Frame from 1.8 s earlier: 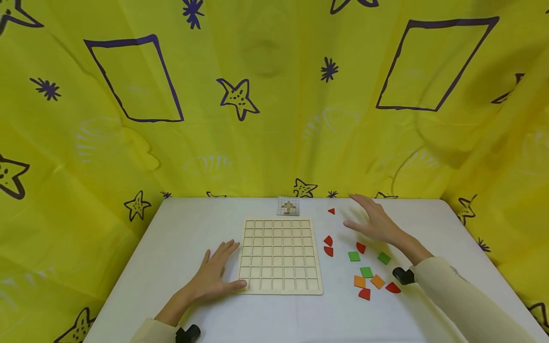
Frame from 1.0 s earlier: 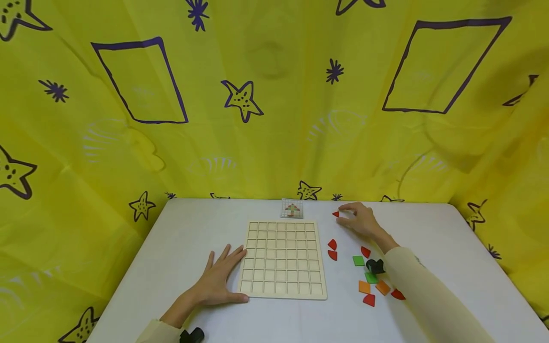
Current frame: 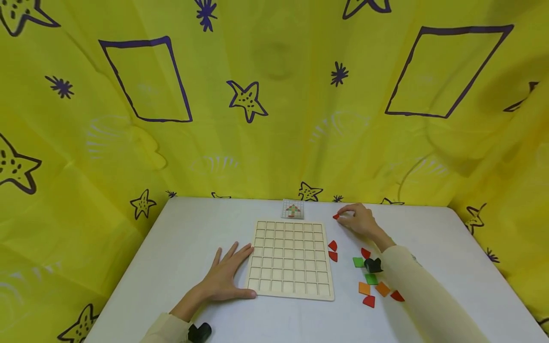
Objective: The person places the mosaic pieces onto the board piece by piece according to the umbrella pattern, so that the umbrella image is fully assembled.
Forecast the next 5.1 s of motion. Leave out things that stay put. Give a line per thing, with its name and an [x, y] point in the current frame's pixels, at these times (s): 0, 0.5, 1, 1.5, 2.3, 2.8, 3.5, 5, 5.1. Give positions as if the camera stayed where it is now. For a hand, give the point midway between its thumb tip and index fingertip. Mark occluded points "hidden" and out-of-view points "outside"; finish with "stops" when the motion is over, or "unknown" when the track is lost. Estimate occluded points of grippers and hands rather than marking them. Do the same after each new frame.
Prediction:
small red triangle tile: [336, 217] [340, 216] [333, 217] [310, 219] [289, 230] [289, 234] stops
right hand: [342, 218] [346, 217] [339, 217] [316, 221] [295, 230] [294, 235] [293, 237] [306, 229] [311, 229]

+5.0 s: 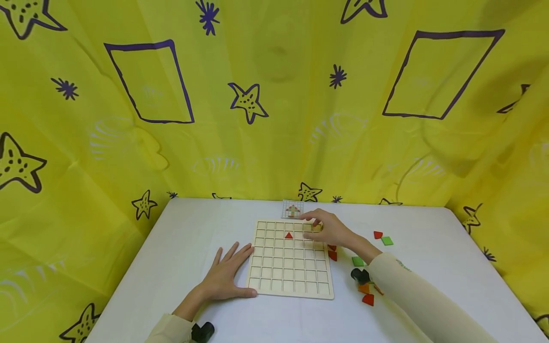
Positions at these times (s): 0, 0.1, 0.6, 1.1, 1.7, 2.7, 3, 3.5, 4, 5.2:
red quarter-circle tile: [333, 248] [333, 248] [333, 248] [331, 244] [335, 244] [337, 242] [337, 239] [333, 237] [312, 235] [298, 242]
right hand: [306, 228] [310, 228] [329, 232] [333, 240] [337, 244] [341, 244] [341, 242] [337, 239] [316, 238] [301, 245]

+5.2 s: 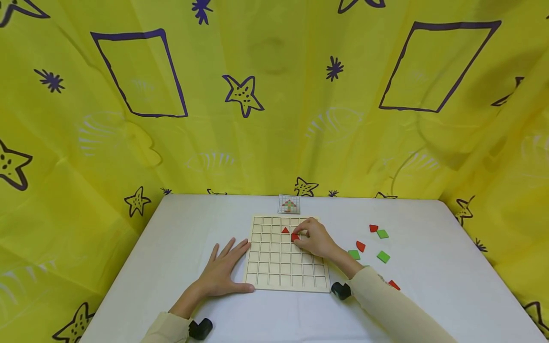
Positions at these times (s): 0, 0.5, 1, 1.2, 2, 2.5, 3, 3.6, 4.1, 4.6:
right hand: [298, 240] [297, 240] [299, 239] [304, 235] [351, 223] [371, 223] [378, 228] [378, 231] [376, 229] [373, 228]

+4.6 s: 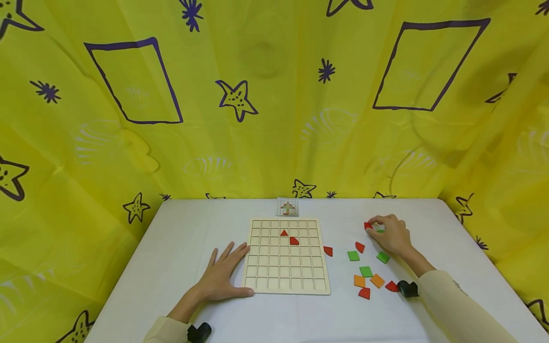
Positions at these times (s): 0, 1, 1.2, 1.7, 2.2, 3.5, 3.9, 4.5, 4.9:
red quarter-circle tile: [368, 225] [355, 221] [346, 223] [319, 236] [305, 246] [304, 250] stops
right hand: [372, 228] [359, 224] [351, 226] [322, 238] [309, 249] [306, 253] [312, 245] [347, 232] [368, 230]

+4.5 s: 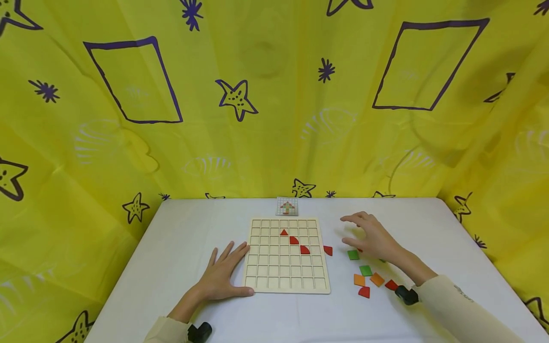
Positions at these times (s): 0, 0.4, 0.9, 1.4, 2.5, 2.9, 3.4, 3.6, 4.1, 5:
green square tile: [380, 233] [380, 233] [380, 233] [380, 233] [380, 233] [379, 231] [380, 220] [380, 215] [366, 211] [329, 209]
right hand: [347, 231] [367, 229] [381, 229] [386, 234] [387, 235] [386, 234] [387, 222] [386, 218] [374, 213] [336, 211]

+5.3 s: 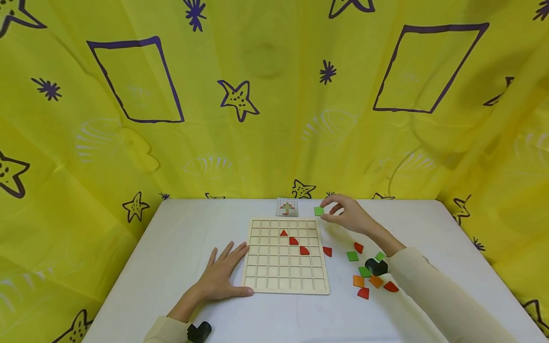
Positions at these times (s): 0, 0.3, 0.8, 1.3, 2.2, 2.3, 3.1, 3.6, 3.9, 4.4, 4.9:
green square tile: [319, 212] [309, 214] [292, 223] [286, 231] [284, 239] stops
right hand: [325, 214] [316, 217] [298, 226] [291, 233] [289, 241] [289, 241] [290, 237] [313, 231] [331, 231] [362, 235] [385, 243]

